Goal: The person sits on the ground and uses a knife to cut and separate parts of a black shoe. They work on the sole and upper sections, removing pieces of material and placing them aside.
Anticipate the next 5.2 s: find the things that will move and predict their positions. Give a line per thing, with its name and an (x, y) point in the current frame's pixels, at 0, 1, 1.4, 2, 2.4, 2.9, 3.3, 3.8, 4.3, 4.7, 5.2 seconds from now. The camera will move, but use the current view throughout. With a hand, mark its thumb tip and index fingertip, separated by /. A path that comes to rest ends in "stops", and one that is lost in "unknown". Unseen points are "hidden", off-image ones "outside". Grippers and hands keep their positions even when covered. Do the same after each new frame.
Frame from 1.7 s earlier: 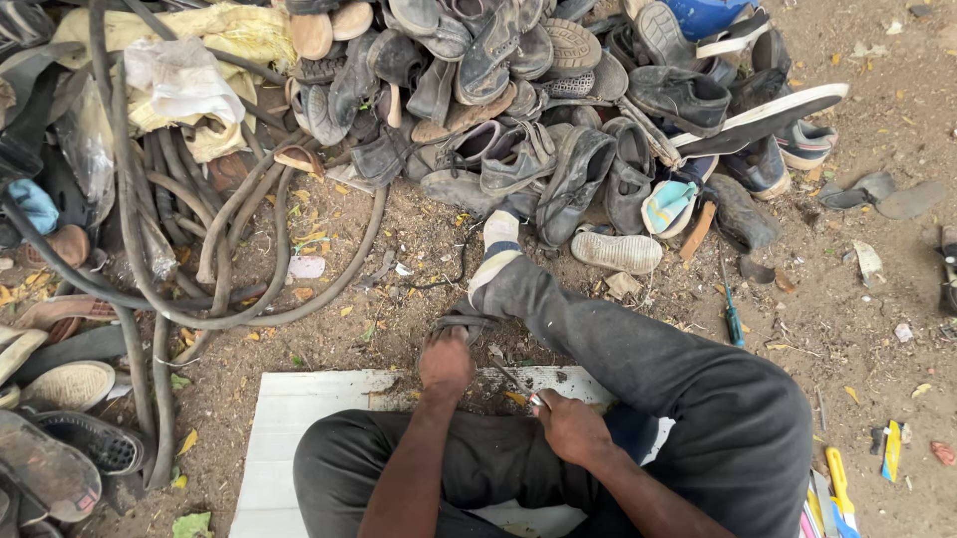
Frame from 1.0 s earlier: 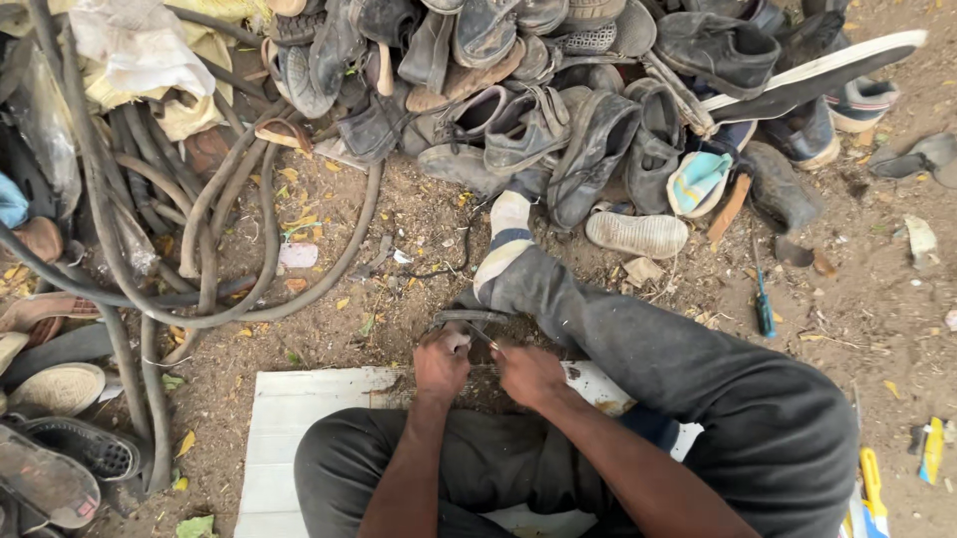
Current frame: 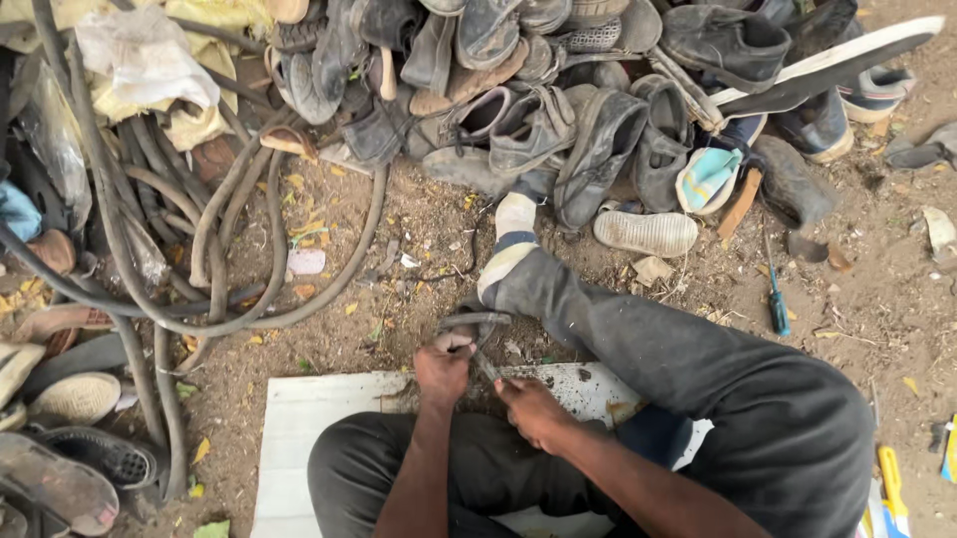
knife with orange handle: (490, 372) (509, 414) (516, 414) (513, 401) (512, 399) (523, 385) (510, 354) (507, 387) (495, 394) (493, 368) (508, 337)
black shoe with brown insole: (471, 330) (500, 351) (504, 339) (505, 347) (519, 346) (504, 332) (498, 325) (489, 324) (473, 332) (470, 348) (487, 336)
left hand: (470, 345)/(466, 342) (498, 339)/(482, 327) (507, 331)/(490, 323) (503, 371)/(508, 366) (522, 338)/(518, 338) (497, 358)/(502, 349) (493, 334)/(490, 329) (486, 335)/(482, 331) (448, 306)/(456, 317) (476, 403)/(472, 351) (502, 346)/(496, 342)
right hand: (496, 377)/(495, 381) (508, 426)/(500, 442) (504, 411)/(504, 409) (508, 409)/(509, 408) (501, 407)/(505, 407) (517, 391)/(517, 397) (506, 362)/(511, 364) (503, 387)/(507, 386) (499, 403)/(506, 411) (499, 384)/(506, 390) (511, 345)/(517, 351)

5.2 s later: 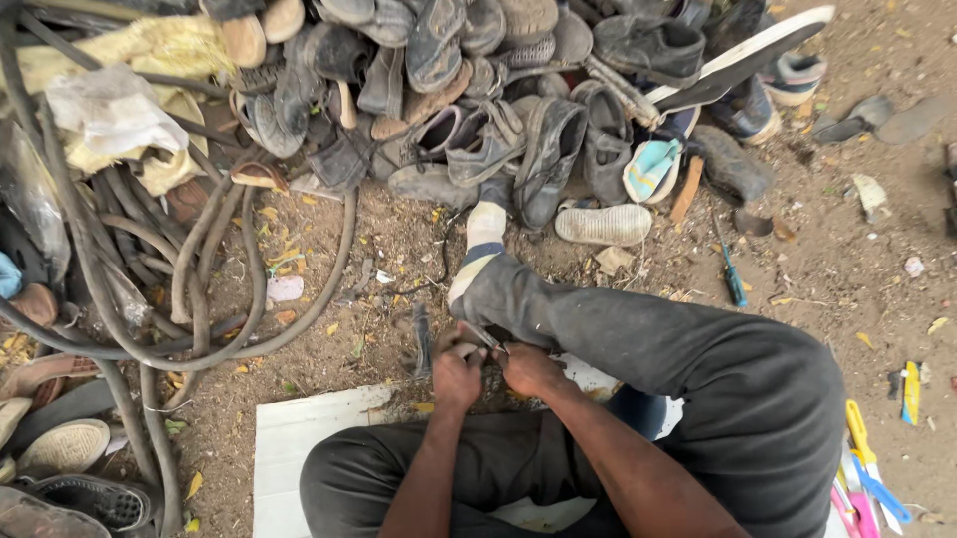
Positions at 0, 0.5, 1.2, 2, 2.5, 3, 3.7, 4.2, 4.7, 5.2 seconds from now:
knife with orange handle: (489, 341) (501, 380) (507, 415) (511, 376) (510, 388) (547, 388) (556, 241) (584, 198) (497, 289) (495, 345)
black shoe with brown insole: (468, 342) (472, 350) (487, 354) (490, 357) (490, 368) (507, 304) (382, 380) hidden hidden hidden
beige shoe with ribbed sole: (603, 224) (603, 224) (603, 224) (603, 224) (603, 224) (603, 224) (603, 224) (584, 224) (417, 341) (433, 325)
left hand: (483, 349)/(477, 346) (486, 361)/(463, 342) (469, 349)/(480, 334) (478, 378)/(469, 390) (486, 412)/(468, 416) (480, 315)/(480, 297) (407, 404)/(384, 392) (371, 406)/(364, 392) (395, 361)/(396, 359) (461, 326)/(433, 315)
right hand: (492, 348)/(499, 354) (499, 398)/(503, 398) (506, 439)/(519, 432) (523, 399)/(508, 374) (541, 404)/(526, 391) (548, 404)/(543, 380) (567, 282)/(588, 269) (583, 245)/(594, 204) (489, 338)/(495, 326) (517, 372)/(530, 368)

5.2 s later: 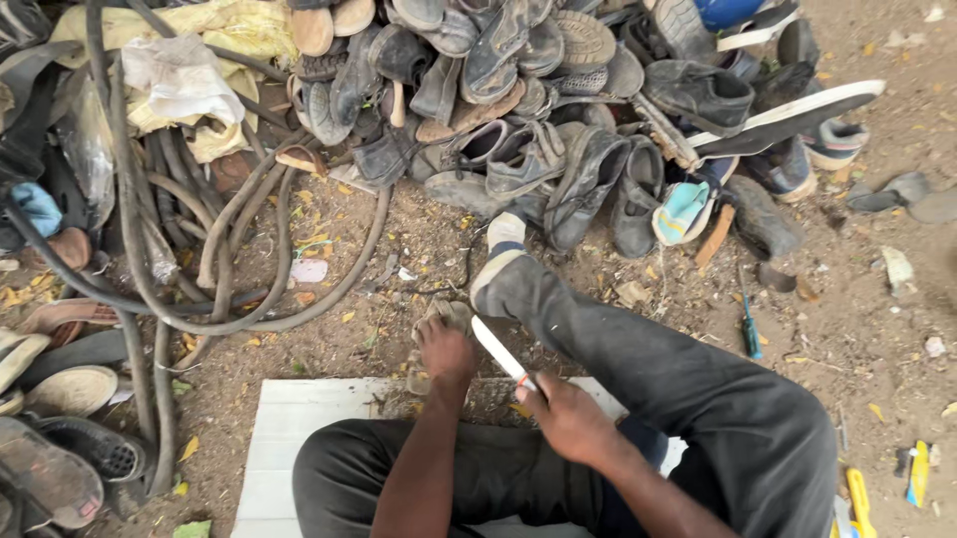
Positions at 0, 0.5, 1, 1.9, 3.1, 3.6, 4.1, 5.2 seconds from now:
knife with orange handle: (505, 357) (514, 358) (514, 368) (491, 374) (484, 355) (480, 361) (476, 386) (472, 372)
beige shoe with ribbed sole: (444, 329) (441, 348) (448, 345) (452, 347) (448, 351) (447, 352) (447, 354) (444, 361)
left hand: (472, 334)/(446, 319) (482, 335)/(458, 327) (462, 331)/(465, 331) (456, 329)/(459, 329) (446, 332)/(440, 327) (436, 335)/(434, 319) (427, 335)/(423, 323) (411, 336)/(409, 326)
right hand: (524, 388)/(536, 386) (523, 387)/(544, 395) (523, 388)/(529, 387) (495, 398)/(497, 392) (490, 379)/(495, 373) (479, 379)/(483, 378) (487, 406)/(489, 399) (479, 392)/(479, 377)

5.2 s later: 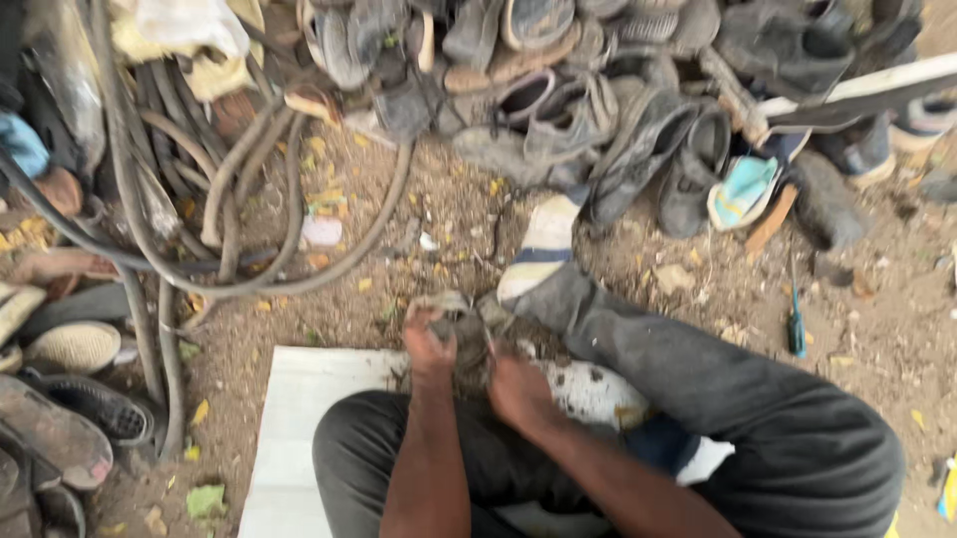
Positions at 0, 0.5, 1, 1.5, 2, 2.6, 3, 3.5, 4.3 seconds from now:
knife with orange handle: (490, 345) (505, 350) (517, 338) (536, 347) (508, 326) (519, 375) (496, 385) (515, 336) (490, 366)
beige shoe with ribbed sole: (464, 335) (471, 346) (476, 335) (485, 306) (479, 318) (479, 323) (478, 323) (475, 325) (483, 331)
left hand: (430, 307)/(428, 295) (401, 291)/(401, 284) (482, 368)/(488, 332) (490, 320)/(488, 310) (488, 342)/(481, 324) (481, 345)/(475, 326) (451, 328)/(452, 321) (477, 318)/(447, 302) (454, 335)/(443, 338)
right hand: (497, 367)/(498, 351) (509, 380)/(507, 356) (522, 369)/(527, 352) (542, 365)/(541, 349) (520, 346)/(518, 335) (519, 381)/(519, 368) (508, 403)/(507, 387) (524, 359)/(525, 351) (494, 386)/(494, 367)

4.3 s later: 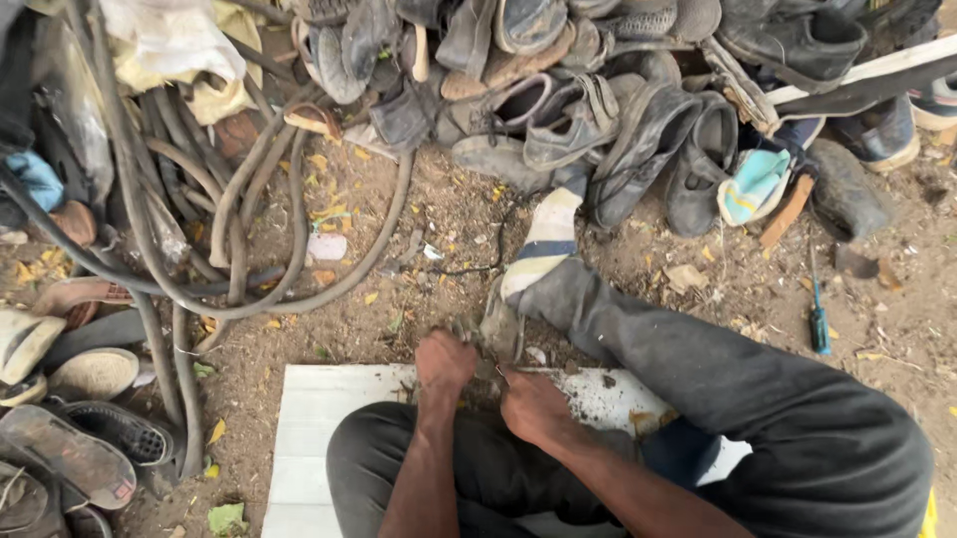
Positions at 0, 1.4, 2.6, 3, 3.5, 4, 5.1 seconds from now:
knife with orange handle: (501, 374) (565, 347) (554, 338) (542, 367) (512, 355) (518, 368) (514, 384)
beige shoe with ribbed sole: (493, 338) (450, 337) hidden hidden hidden hidden hidden
gray lace-up shoe: (571, 124) (571, 124) (450, 310) (479, 309) (483, 316) (483, 317) (490, 325)
left hand: (464, 343)/(453, 347) (415, 357)/(399, 358) (454, 360)/(443, 341) (487, 348)/(481, 335) (482, 351)/(481, 348) (487, 357)/(482, 351) (492, 356)/(485, 354)
right hand: (506, 394)/(506, 374) (577, 387)/(576, 364) (567, 382)/(563, 374) (565, 406)/(571, 386) (531, 385)/(532, 357) (534, 396)/(538, 366) (512, 392)/(514, 398)

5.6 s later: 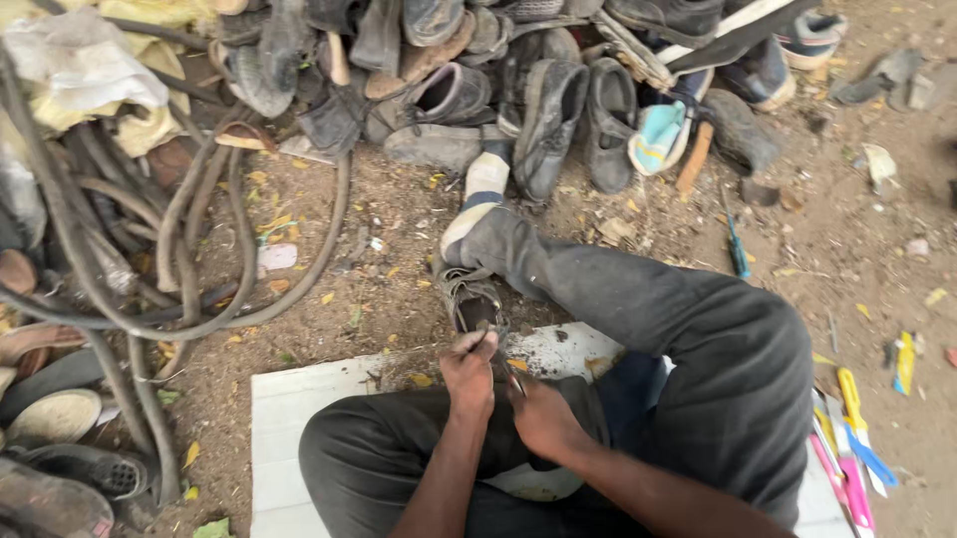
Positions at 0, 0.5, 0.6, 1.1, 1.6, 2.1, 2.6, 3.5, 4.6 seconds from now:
knife with orange handle: (514, 380) (503, 367) (500, 381) (496, 357) (518, 315) (501, 339) (490, 373) (507, 336) (493, 381)
gray lace-up shoe: (471, 303) (486, 308) (483, 304) (494, 304) (454, 328) (464, 325) (444, 320) (453, 298) (452, 310)
left hand: (493, 337)/(493, 334) (496, 324)/(493, 323) (495, 322)/(492, 322) (489, 343)/(489, 327) (503, 304)/(494, 299) (485, 299)/(480, 301) (449, 295)/(449, 314) (476, 315)/(466, 311) (449, 325)/(459, 314)
right hand: (512, 391)/(509, 386) (502, 371)/(501, 375) (496, 375)/(493, 380) (493, 361)/(492, 373) (508, 316)/(516, 325) (498, 351)/(497, 354) (494, 392)/(496, 379) (505, 352)/(508, 338) (491, 394)/(491, 372)

